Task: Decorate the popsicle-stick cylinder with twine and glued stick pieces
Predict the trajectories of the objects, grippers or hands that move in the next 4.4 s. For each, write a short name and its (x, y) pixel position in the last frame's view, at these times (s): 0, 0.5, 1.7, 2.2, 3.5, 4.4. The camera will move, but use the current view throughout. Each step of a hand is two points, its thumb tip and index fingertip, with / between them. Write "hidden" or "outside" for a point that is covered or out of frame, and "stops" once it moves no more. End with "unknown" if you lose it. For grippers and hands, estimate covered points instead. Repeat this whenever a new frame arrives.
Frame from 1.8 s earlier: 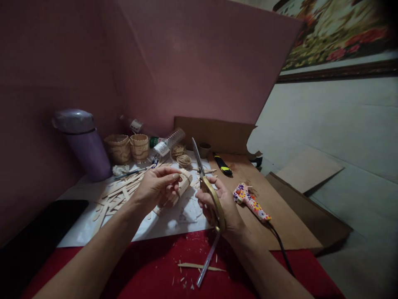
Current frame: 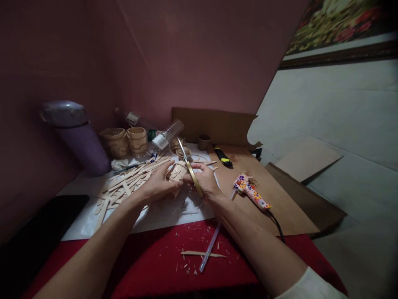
gold-handled scissors: (190, 168) (188, 167) (202, 162) (192, 179) (202, 194) (202, 194)
popsicle-stick cylinder tied with twine: (176, 178) (179, 179) hidden (175, 169) (187, 177) (185, 177)
right hand: (181, 175)/(190, 167) (184, 178)/(190, 165) (197, 171)/(202, 162) (197, 181)/(195, 181) (194, 177)/(197, 180) (191, 173)/(195, 177)

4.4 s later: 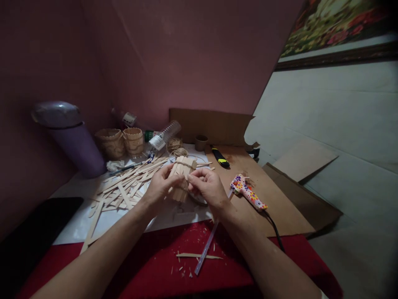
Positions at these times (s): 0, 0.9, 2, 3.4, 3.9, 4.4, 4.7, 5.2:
gold-handled scissors: (197, 196) (197, 196) (190, 182) (188, 188) (186, 188) stops
popsicle-stick cylinder tied with twine: (181, 179) (175, 179) (164, 192) stops
small cut piece of popsicle stick: (187, 177) (189, 173) hidden (171, 163) (170, 164) stops
left hand: (185, 175)/(183, 165) (180, 171)/(173, 162) (174, 168)/(174, 174) (171, 163)/(170, 164) (174, 162)/(170, 165) (174, 162)/(170, 165) (175, 163)/(170, 166) (173, 163)/(167, 167)
right hand: (187, 174)/(191, 179) (188, 173)/(190, 177) (201, 194)/(196, 185) (182, 192)/(177, 193) (179, 194)/(177, 193) (179, 193)/(178, 196) (178, 195)/(177, 197) (176, 198)/(177, 198)

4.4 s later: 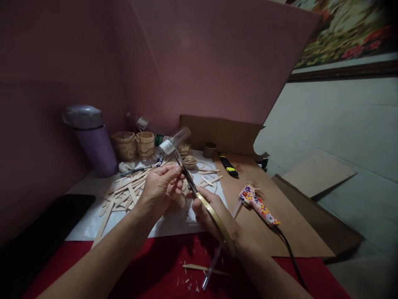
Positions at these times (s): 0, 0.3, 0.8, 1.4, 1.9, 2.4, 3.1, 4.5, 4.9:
gold-handled scissors: (198, 195) (198, 195) (197, 197) (197, 197) (197, 198) (196, 198) (202, 192) (212, 181) (205, 183)
small cut piece of popsicle stick: (182, 169) (182, 169) (180, 169) (182, 171) (180, 172) (181, 172) (185, 171) (181, 174) (188, 175)
left hand: (187, 167)/(182, 170) (188, 168)/(182, 171) (185, 168)/(179, 172) (185, 171)/(181, 174) (185, 174)/(177, 177) (186, 174)/(178, 178) (189, 171)/(182, 176) (187, 173)/(180, 178) (192, 175)/(184, 172)
right hand: (193, 199)/(188, 202) (191, 200)/(187, 202) (189, 203)/(187, 203) (192, 201)/(188, 205) (190, 204)/(187, 206) (188, 204)/(188, 207) (192, 193)/(190, 200) (206, 187)/(208, 184) (211, 190)/(209, 188)

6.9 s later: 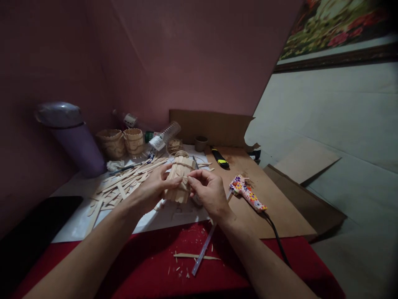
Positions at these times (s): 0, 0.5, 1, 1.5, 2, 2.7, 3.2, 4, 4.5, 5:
popsicle-stick cylinder tied with twine: (180, 179) (181, 180) (180, 180) (181, 180) (181, 179) (182, 179) (181, 178) (180, 178) (176, 177) (169, 185)
left hand: (186, 178)/(186, 167) (188, 177)/(186, 166) (186, 176)/(185, 169) (186, 176)/(187, 172) (183, 177)/(186, 171) (186, 175)/(187, 173) (183, 177)/(189, 169) (184, 177)/(186, 170) (182, 175)/(183, 169) (188, 173)/(188, 180)

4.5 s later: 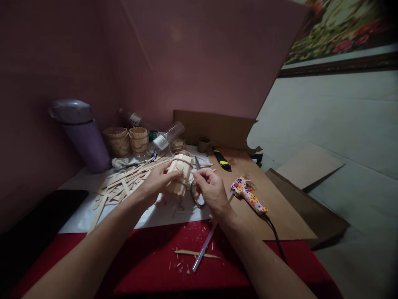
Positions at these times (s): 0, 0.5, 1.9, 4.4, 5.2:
gold-handled scissors: (198, 178) (198, 178) (191, 180) (186, 186) (185, 187)
popsicle-stick cylinder tied with twine: (179, 175) (172, 183) stops
small cut piece of popsicle stick: (193, 173) (191, 173) (173, 161) stops
left hand: (186, 173)/(186, 168) (191, 171)/(191, 178) (175, 160)/(172, 163) stops
right hand: (192, 171)/(193, 177) (194, 176)/(192, 178) (197, 178)/(185, 185) (177, 189)/(183, 199) (179, 191)/(180, 199)

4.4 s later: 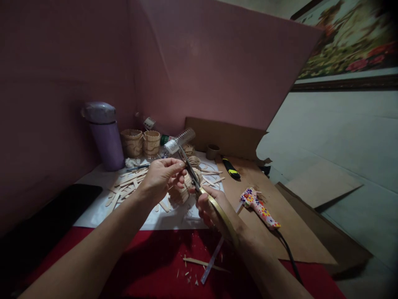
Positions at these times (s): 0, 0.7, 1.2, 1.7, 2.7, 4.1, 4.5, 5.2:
right hand: (193, 192)/(196, 202) (195, 193)/(192, 202) (193, 194)/(188, 202) (186, 194)/(183, 199) (207, 190)/(188, 194) (204, 191)/(188, 197) (197, 192)/(187, 196) (191, 196)/(188, 202)

